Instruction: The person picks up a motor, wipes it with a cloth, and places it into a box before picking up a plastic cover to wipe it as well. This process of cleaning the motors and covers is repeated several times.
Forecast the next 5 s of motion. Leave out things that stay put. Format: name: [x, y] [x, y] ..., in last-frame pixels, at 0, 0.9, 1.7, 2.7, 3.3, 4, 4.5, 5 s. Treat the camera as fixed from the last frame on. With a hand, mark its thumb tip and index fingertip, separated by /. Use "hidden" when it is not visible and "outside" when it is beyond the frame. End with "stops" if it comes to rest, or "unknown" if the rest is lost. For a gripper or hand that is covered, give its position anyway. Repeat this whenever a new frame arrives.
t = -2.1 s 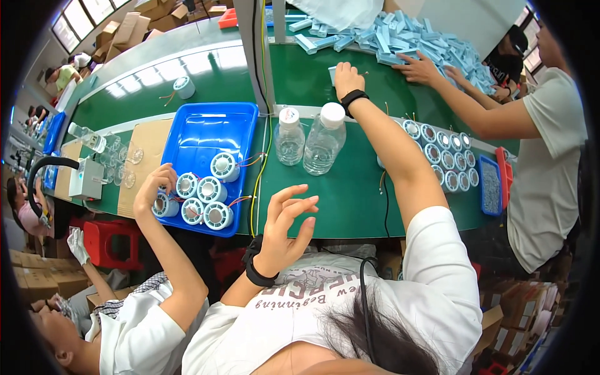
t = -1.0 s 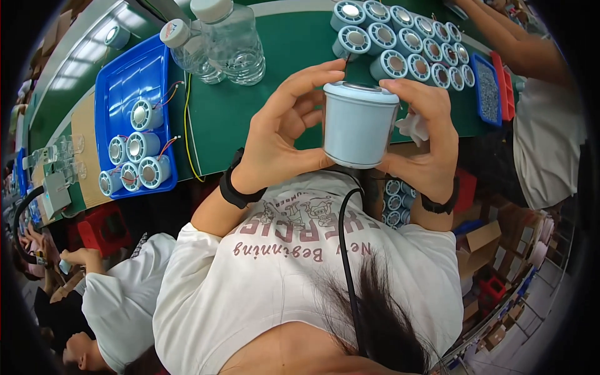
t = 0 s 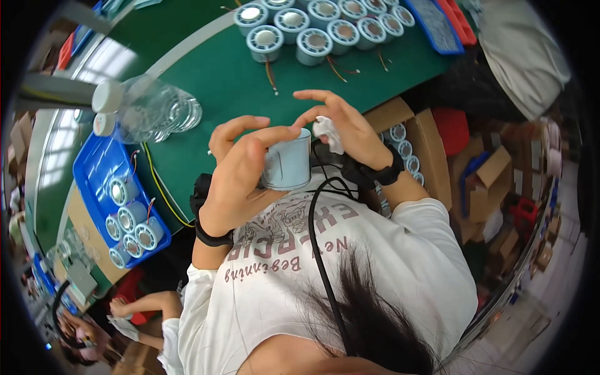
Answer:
light blue motor: [286, 159] [416, 215] hidden hidden hidden hidden hidden hidden
light blue motor: hidden hidden hidden [124, 41] [248, 74] [237, 114] [275, 112] [323, 134]
white cloth: [327, 132] hidden [298, 93] hidden [314, 55] [303, 108] [330, 103] hidden
left hand: [300, 177]/[281, 128] [331, 168]/[344, 158] [280, 165]/[289, 156] [226, 179]/[224, 170] [259, 152]/[206, 92] [255, 146]/[193, 88] [277, 166]/[207, 89] [314, 210]/[179, 114]
right hand: [318, 134]/[296, 105] [408, 219]/[425, 211] [269, 58]/[240, 43] [136, 42]/[122, 29] [270, 96]/[246, 20] [271, 121]/[245, 50] [284, 148]/[257, 73] [333, 143]/[309, 98]

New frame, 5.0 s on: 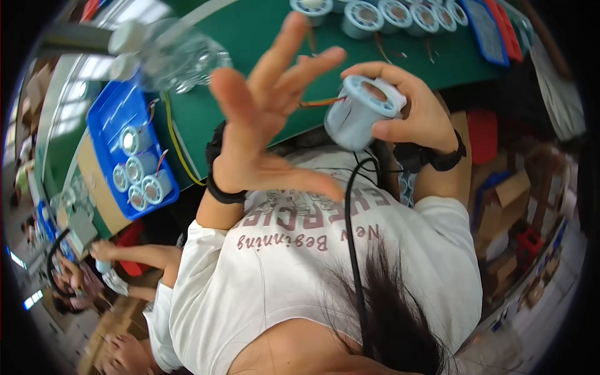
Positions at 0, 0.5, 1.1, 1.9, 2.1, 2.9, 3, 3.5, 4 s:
light blue motor: [362, 112] [415, 134] hidden hidden hidden hidden hidden hidden hidden
light blue motor: hidden hidden [33, 128] [123, 57] [108, 55] [362, 149] [368, 154] [354, 170] [347, 181]
white cloth: hidden hidden hidden hidden hidden [401, 174] [403, 176] [398, 184] [402, 159]
left hand: [342, 190]/[215, 54] [308, 116]/[211, 9] [49, 226]/[27, 213] [121, 46]/[115, 48] [104, 49]/[96, 55] [347, 148]/[357, 101] [356, 191]/[345, 104] [352, 206]/[344, 154] [344, 211]/[323, 161]
right hand: [372, 124]/[352, 73] [411, 144]/[427, 127] [417, 128]/[416, 122] [403, 133]/[400, 123] [403, 130]/[400, 120] [362, 183]/[391, 132] [362, 180]/[398, 134] [354, 201]/[364, 192] [395, 166]/[412, 159]

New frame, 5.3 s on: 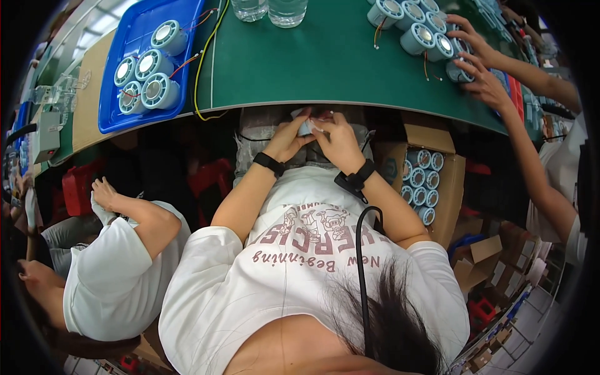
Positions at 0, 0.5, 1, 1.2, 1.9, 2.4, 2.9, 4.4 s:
light blue motor: [302, 123] [302, 118] [303, 122] [304, 124] [345, 117] [404, 78] [372, 88] [329, 108]
clear plastic cover: hidden hidden hidden hidden [327, 118] [301, 77] [269, 51] [269, 51]
white cloth: [313, 124] hidden hidden hidden [372, 129] [436, 109] [395, 129] [377, 62]
left hand: [303, 109]/[311, 109] [298, 103]/[306, 100] [300, 104]/[304, 103] [298, 107]/[306, 109] [339, 136]/[345, 92] [315, 106]/[304, 54] [317, 105]/[256, 36] [349, 163]/[316, 71]
right hand: [314, 126]/[316, 119] [299, 113]/[311, 100] [297, 122]/[300, 107] [311, 119]/[309, 116] [339, 146]/[354, 95] [392, 115]/[419, 60] [336, 129]/[392, 82] [387, 57]/[392, 40]

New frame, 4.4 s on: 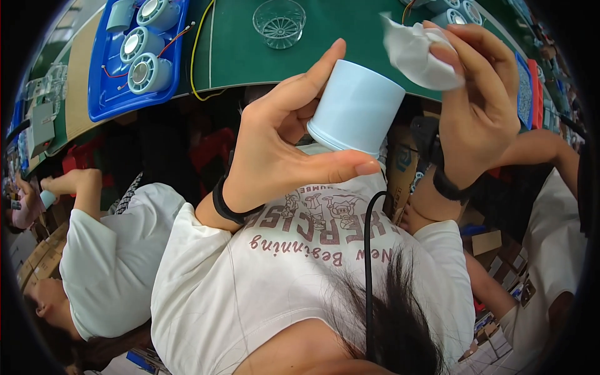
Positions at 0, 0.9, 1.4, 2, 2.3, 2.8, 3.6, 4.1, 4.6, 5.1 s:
light blue motor: [356, 109] [354, 118] [310, 83] outside [110, 13] stops
clear plastic cover: [279, 23] [279, 23] [279, 23] [279, 23] [279, 23] [311, 38] [358, 161] [349, 146] [370, 151] [335, 109]
white cloth: [419, 54] [417, 46] [417, 30] [387, 31] [370, 31] [356, 35] [367, 161] [371, 96] [377, 161] [447, 86]
left hand: [374, 179]/[339, 53] [334, 136]/[355, 77] [287, 97]/[300, 42] outside [242, 0]/outside [334, 61]/[297, 3] [355, 181]/[292, 26] [358, 173]/[214, 4] [375, 195]/[401, 112] [354, 167]/[319, 53]
right hand: [432, 51]/[441, 32] [438, 48]/[435, 37] [436, 41]/[436, 24] [407, 40]/[410, 17] [388, 36]/[389, 19] [378, 40]/[383, 22] [398, 159]/[369, 133] [409, 116]/[439, 97] [396, 153]/[424, 117] [492, 96]/[495, 78]

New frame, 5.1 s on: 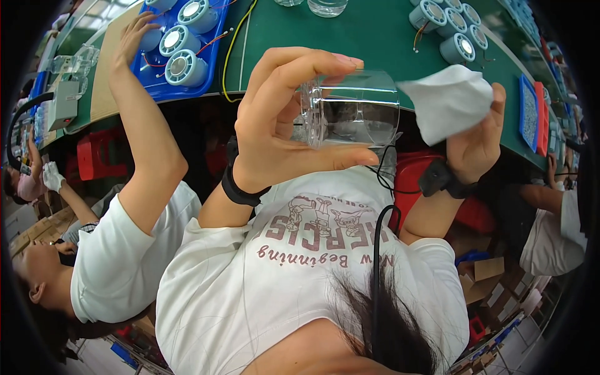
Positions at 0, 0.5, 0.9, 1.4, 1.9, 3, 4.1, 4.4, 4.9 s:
clear plastic cover: [350, 111] [373, 94] outside outside stops
white cloth: [448, 101] [373, 99] [498, 52] [491, 17] outside [519, 69] hidden hidden hidden
light blue motor: hidden outside outside outside outside [485, 49] outside stops
left hand: [364, 162]/[341, 63] [387, 125]/[376, 52] outside outside [398, 9]/outside [446, 11]/[456, 62] [412, 62]/[416, 66] [398, 68]/[404, 62] [374, 58]/[378, 40]
right hand: [488, 109]/[491, 93] [387, 96]/[402, 71] [510, 29]/[518, 42] outside outside [495, 87]/[484, 18] outside outside outside

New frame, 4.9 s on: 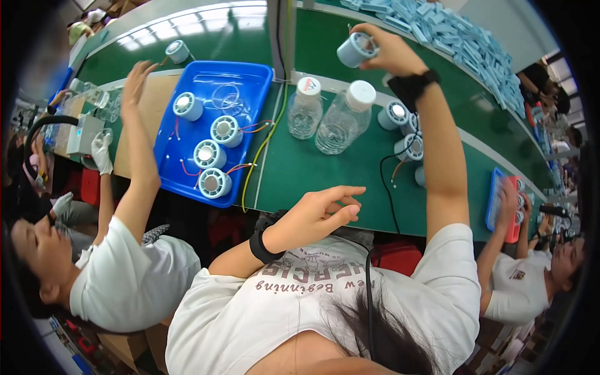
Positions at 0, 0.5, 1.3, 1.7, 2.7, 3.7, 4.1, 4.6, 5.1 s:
white cloth: hidden [441, 188] [428, 181] [407, 181] [352, 183] [345, 186] [344, 184] stops
light blue motor: [393, 114] [393, 114] [393, 114] [393, 114] [393, 114] [393, 114] [391, 112] [442, 153] [460, 162]
light blue motor: [356, 50] [413, 180] [401, 172] [384, 142] [393, 149] stops
light blue motor: [412, 124] [412, 124] [412, 124] [412, 124] [412, 124] [412, 124] [414, 116] [467, 142] [479, 152]
light blue motor: [409, 147] [409, 147] [409, 147] [409, 147] [409, 147] [409, 147] [438, 155] [462, 163] hidden
light blue motor: [432, 147] [432, 147] [432, 147] [432, 147] [433, 143] [491, 170] stops
left hand: [354, 210]/[361, 188] [395, 207]/[392, 158] [379, 165]/[377, 169] [375, 173]/[363, 143] [360, 183]/[372, 176] [351, 188]/[366, 181] [350, 186]/[366, 178] [351, 180]/[365, 175] [351, 179]/[364, 174]
right hand: [367, 66]/[353, 34] [412, 210]/[420, 151] [408, 167]/[403, 160] [376, 145]/[395, 136] [421, 153]/[440, 136] [401, 133]/[431, 120] [405, 126]/[428, 114] [461, 140]/[473, 141] [473, 152]/[484, 152]

